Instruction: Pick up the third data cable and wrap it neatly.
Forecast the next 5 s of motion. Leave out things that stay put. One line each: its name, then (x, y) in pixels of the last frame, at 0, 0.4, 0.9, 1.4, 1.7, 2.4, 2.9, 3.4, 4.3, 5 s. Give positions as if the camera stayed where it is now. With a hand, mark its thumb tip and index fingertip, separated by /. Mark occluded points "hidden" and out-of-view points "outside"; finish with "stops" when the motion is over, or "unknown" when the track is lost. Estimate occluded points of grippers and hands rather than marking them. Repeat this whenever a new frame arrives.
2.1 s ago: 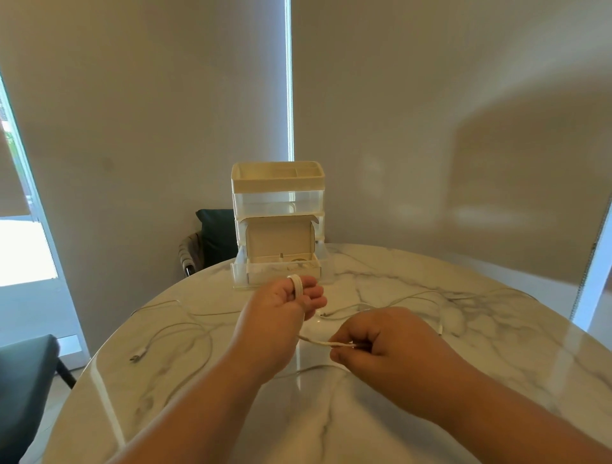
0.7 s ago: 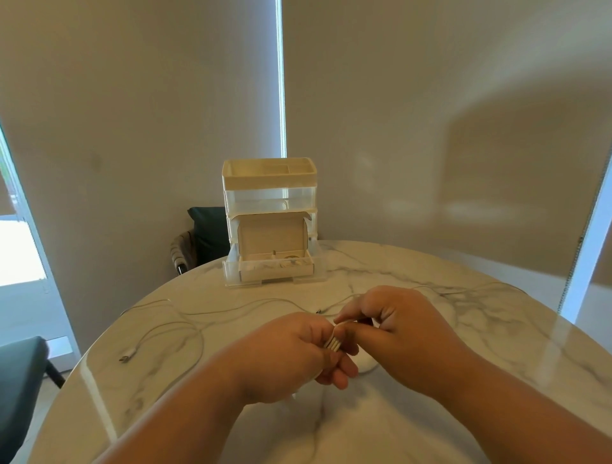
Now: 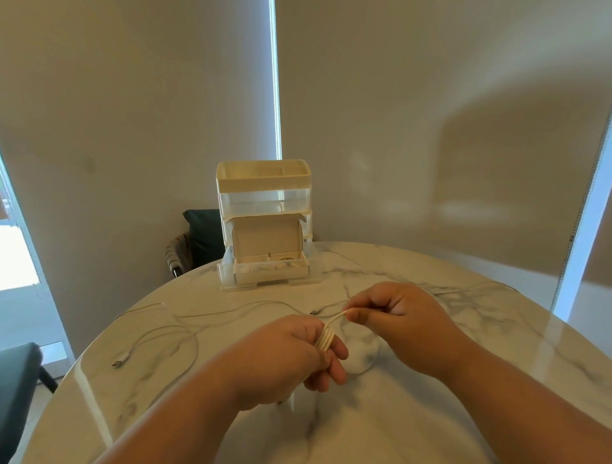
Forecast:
white USB data cable: (325, 338) (325, 339) (324, 325) (308, 319) (286, 295) (252, 284) (260, 293) (298, 300) (330, 335) (328, 345)
left hand: (326, 362)/(344, 360) (326, 362)/(344, 354) (330, 350)/(343, 350) (294, 283)/(293, 321) (258, 265)/(256, 292) (221, 262)/(220, 276) (254, 268)/(267, 257) (303, 317)/(321, 303) (332, 350)/(351, 357) (333, 357)/(352, 358)
right hand: (347, 313)/(342, 310) (347, 313)/(345, 313) (347, 312)/(346, 315) (339, 309)/(334, 326) (323, 325)/(310, 330) (297, 361)/(268, 344) (299, 355)/(279, 365) (309, 342)/(305, 347) (332, 322)/(331, 323) (333, 319)/(330, 320)

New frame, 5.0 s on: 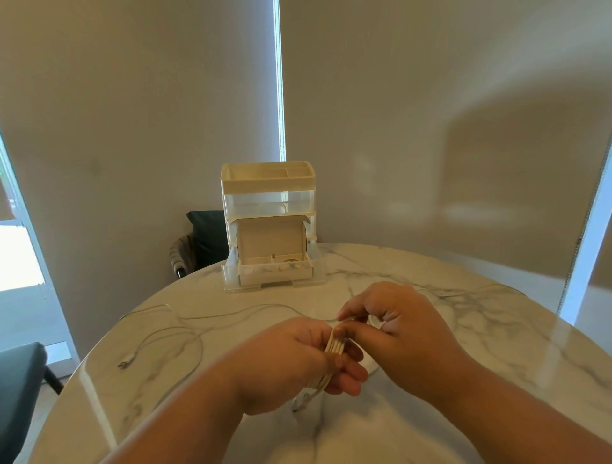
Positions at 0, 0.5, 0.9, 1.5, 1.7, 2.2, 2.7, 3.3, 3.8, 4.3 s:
white USB data cable: (334, 348) (334, 348) (313, 359) (322, 329) (320, 325) (298, 304) (289, 295) (276, 289) (276, 288) (263, 300)
left hand: (338, 360)/(358, 361) (341, 364)/(362, 362) (342, 336)/(345, 357) (312, 284)/(297, 331) (305, 274)/(297, 325) (269, 255)/(263, 298) (257, 256)/(256, 290) (241, 255)/(244, 274) (241, 258)/(244, 272) (249, 264)/(263, 249)
right hand: (338, 321)/(336, 322) (342, 321)/(336, 318) (354, 312)/(344, 311) (344, 317)/(329, 319) (327, 328)/(322, 324) (303, 354)/(300, 340) (309, 350)/(309, 354) (298, 354)/(302, 358) (310, 343)/(308, 352) (303, 353)/(302, 361)

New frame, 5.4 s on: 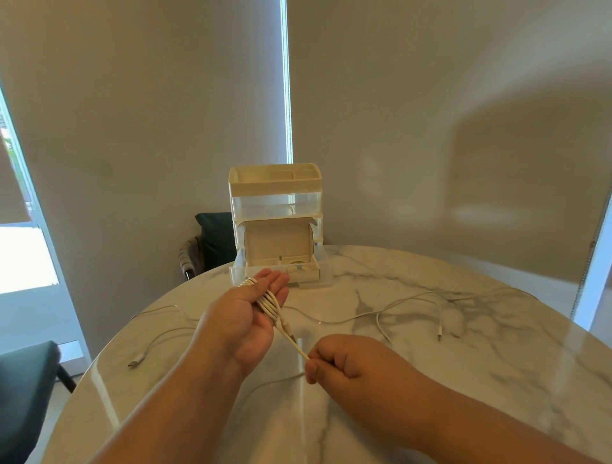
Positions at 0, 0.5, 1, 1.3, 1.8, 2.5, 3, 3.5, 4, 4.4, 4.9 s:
white USB data cable: (269, 304) (318, 314) (328, 368) (331, 368) (338, 371) (316, 327) (303, 304) (297, 303) (310, 329) (335, 323) (319, 344)
left hand: (265, 281)/(276, 272) (333, 329)/(345, 324) (359, 349)/(364, 344) (348, 349)/(359, 348) (353, 352)/(371, 354) (323, 304)/(342, 304) (290, 272)/(320, 262) (286, 265)/(317, 261) (306, 275)/(327, 287) (323, 294)/(338, 313) (338, 314)/(356, 335)
right hand: (304, 357)/(309, 378) (318, 350)/(324, 363) (345, 329)/(345, 357) (341, 326)/(336, 341) (337, 328)/(334, 330) (341, 306)/(352, 294) (318, 349)/(328, 342) (330, 345)/(340, 347) (333, 354)/(341, 338) (366, 295)/(363, 254) (346, 315)/(342, 315)

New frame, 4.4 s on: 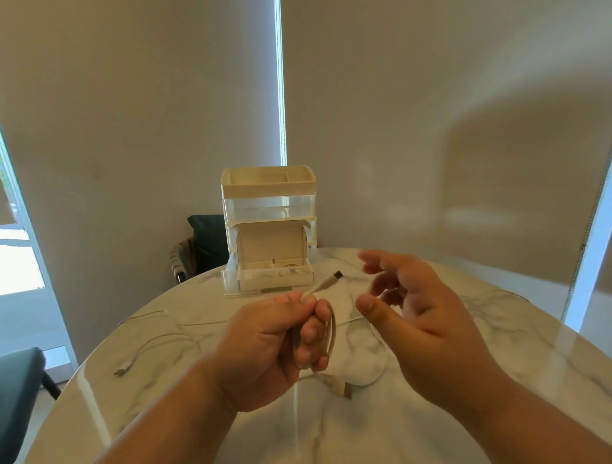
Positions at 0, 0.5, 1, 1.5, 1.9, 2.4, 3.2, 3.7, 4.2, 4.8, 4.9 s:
white USB data cable: (329, 330) (313, 351) (308, 334) (320, 320) (319, 325) (321, 326) (311, 326) (311, 326) (314, 331) (327, 335) (325, 333)
left hand: (317, 300)/(332, 320) (332, 321)/(350, 342) (327, 305)/(352, 307) (331, 315)/(353, 324) (330, 316)/(350, 330) (327, 316)/(347, 330) (320, 337)/(332, 339) (312, 337)/(329, 340) (313, 335)/(326, 339) (327, 324)/(320, 316) (325, 322)/(319, 316)
right hand: (360, 301)/(357, 259) (340, 321)/(336, 321) (337, 326)/(349, 334) (329, 338)/(321, 344) (320, 340)/(313, 338) (320, 334)/(314, 347) (309, 340)/(309, 344) (314, 340)/(308, 346) (315, 339)/(315, 347) (330, 332)/(329, 336) (332, 332)/(330, 330)

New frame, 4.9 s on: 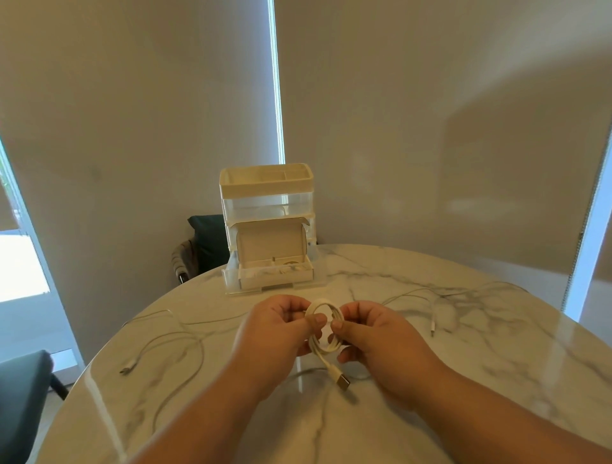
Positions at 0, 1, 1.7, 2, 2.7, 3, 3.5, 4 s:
white USB data cable: (324, 326) (348, 308) (337, 313) (338, 322) (333, 317) (320, 329) (321, 314) (323, 308)
left hand: (324, 316)/(318, 311) (359, 324)/(350, 311) (350, 321)/(342, 305) (318, 293)/(333, 308) (311, 297)/(325, 315) (309, 304)/(319, 319) (308, 324)/(332, 314) (311, 317)/(317, 319)
right hand: (331, 325)/(329, 324) (346, 330)/(331, 315) (347, 328)/(332, 319) (340, 325)/(332, 320) (351, 299)/(343, 302) (340, 327)/(334, 331) (348, 321)/(340, 323) (353, 307)/(345, 308)

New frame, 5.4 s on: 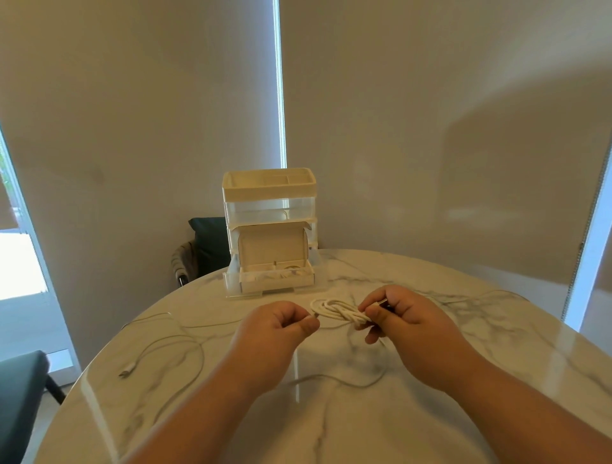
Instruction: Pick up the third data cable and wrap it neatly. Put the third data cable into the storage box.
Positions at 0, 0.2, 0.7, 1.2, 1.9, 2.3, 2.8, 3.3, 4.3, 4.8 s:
white USB data cable: (340, 311) (342, 304) (338, 328) (342, 338) (330, 345) (331, 342) (278, 288) (253, 256) (251, 275) (257, 270)
left hand: (318, 315)/(316, 326) (309, 308)/(306, 324) (321, 332)/(326, 340) (335, 338)/(340, 333) (324, 342)/(331, 336) (318, 338)/(332, 336) (250, 279)/(262, 281) (225, 283)/(215, 271) (228, 288)/(223, 271) (257, 290)/(265, 290)
right hand: (370, 306)/(360, 313) (380, 296)/(369, 301) (367, 313)/(360, 303) (357, 319)/(355, 283) (340, 365)/(328, 319) (338, 373)/(332, 314) (274, 298)/(282, 264) (248, 254)/(265, 231) (255, 270)/(259, 271) (280, 250)/(277, 271)

